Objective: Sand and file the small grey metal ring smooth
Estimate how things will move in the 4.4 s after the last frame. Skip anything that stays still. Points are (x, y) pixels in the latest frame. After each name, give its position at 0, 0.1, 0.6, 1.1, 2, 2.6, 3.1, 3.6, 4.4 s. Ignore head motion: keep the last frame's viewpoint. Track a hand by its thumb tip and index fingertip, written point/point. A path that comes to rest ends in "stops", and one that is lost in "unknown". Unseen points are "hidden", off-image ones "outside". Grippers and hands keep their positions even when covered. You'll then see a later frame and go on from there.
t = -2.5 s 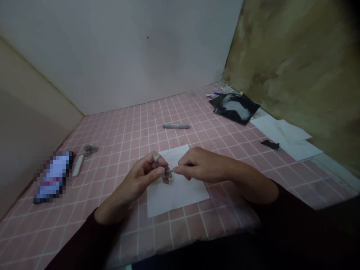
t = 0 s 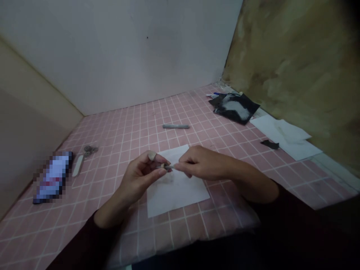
small grey metal ring: (168, 169) (165, 164) (169, 173) (168, 170) (163, 163) (163, 160) (167, 171) (167, 168) (162, 163)

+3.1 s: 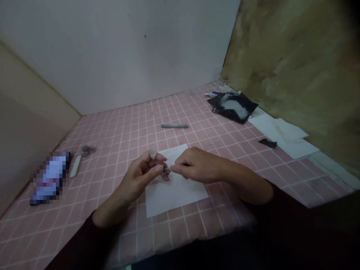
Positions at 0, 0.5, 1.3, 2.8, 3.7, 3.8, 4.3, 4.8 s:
small grey metal ring: (166, 170) (166, 168) (160, 162) (154, 157) (159, 162) (159, 164) (160, 168) (162, 170)
thin metal needle file: (171, 169) (171, 167) (171, 164) (178, 158) (175, 158) (174, 162) (169, 167) (166, 168)
left hand: (162, 166)/(164, 160) (162, 168)/(162, 160) (161, 167)/(159, 158) (155, 159)/(152, 153) (158, 163)/(160, 157) (158, 164)/(161, 158) (160, 168)/(163, 168) (159, 167)/(163, 168)
right hand: (175, 168)/(190, 177) (175, 168)/(190, 179) (172, 166)/(190, 179) (183, 159)/(201, 171) (179, 160)/(197, 171) (178, 162)/(196, 173) (171, 167)/(190, 174) (169, 165)/(185, 173)

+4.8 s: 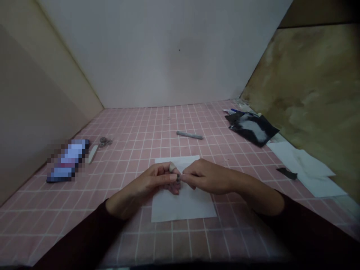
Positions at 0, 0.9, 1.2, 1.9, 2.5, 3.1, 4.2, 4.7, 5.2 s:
small grey metal ring: (178, 178) (178, 176) (178, 175) (181, 179) (181, 178) (181, 177) (178, 169) (181, 176) (178, 174)
thin metal needle file: (182, 176) (181, 174) (182, 175) (184, 177) (184, 178) (184, 178) (190, 169) (184, 175) (188, 173)

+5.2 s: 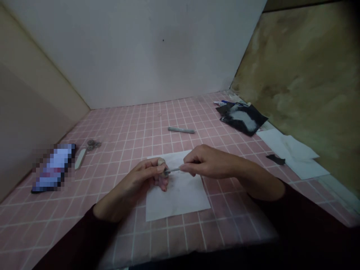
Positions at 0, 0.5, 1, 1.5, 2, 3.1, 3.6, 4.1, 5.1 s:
left hand: (166, 168)/(169, 173) (168, 172)/(169, 174) (169, 172)/(170, 171) (169, 174)/(167, 167) (170, 173)/(166, 166) (168, 170)/(169, 172) (168, 172)/(169, 169) (168, 172)/(168, 168) (167, 171)/(166, 161)

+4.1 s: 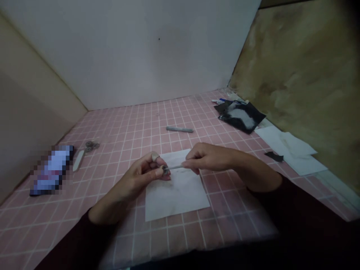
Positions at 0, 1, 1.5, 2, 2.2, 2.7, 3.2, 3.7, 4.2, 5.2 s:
small grey metal ring: (165, 170) (165, 167) (168, 169) (169, 169) (169, 171) (170, 171) (170, 172) (170, 172) stops
thin metal needle file: (178, 167) (177, 167) (176, 167) (177, 167) (176, 169) (176, 169) (176, 169) (176, 168) (179, 171) (177, 174)
left hand: (166, 172)/(166, 168) (165, 171)/(164, 161) (167, 168)/(167, 164) (168, 170)/(170, 165) (168, 172)/(169, 165) (169, 172)/(170, 166) (169, 172)/(171, 167) (169, 172)/(172, 168) (170, 176)/(174, 176) (170, 176)/(173, 178)
right hand: (177, 170)/(193, 178) (179, 167)/(196, 175) (181, 167)/(198, 173) (181, 167)/(200, 169) (181, 168)/(199, 170) (181, 168)/(198, 172) (181, 168)/(197, 173) (181, 167)/(198, 171) (180, 173)/(197, 177) (182, 173)/(192, 181)

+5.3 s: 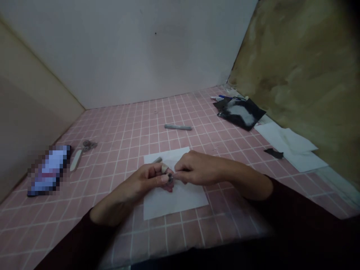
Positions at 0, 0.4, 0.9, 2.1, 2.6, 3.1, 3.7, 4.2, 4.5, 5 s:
small grey metal ring: (170, 177) (167, 172) (168, 170) (164, 171) (164, 170) (169, 174) (167, 168) (163, 164) (163, 166) (163, 173)
thin metal needle file: (174, 175) (179, 168) (172, 170) (173, 168) (177, 166) (172, 173) (171, 168) (177, 163) (177, 163) (168, 172)
left hand: (169, 176)/(170, 176) (169, 174)/(171, 173) (167, 173)/(166, 165) (164, 167)/(166, 171) (164, 169)/(166, 170) (166, 171)/(166, 168) (166, 171)/(162, 165) (165, 169)/(163, 163) (164, 166)/(164, 165) (162, 169)/(162, 173)
right hand: (181, 171)/(191, 180) (181, 171)/(193, 179) (178, 168)/(191, 177) (177, 168)/(193, 173) (180, 169)/(192, 176) (179, 169)/(190, 177) (175, 167)/(190, 176) (177, 166)/(192, 175) (177, 166)/(192, 175) (172, 169)/(188, 177)

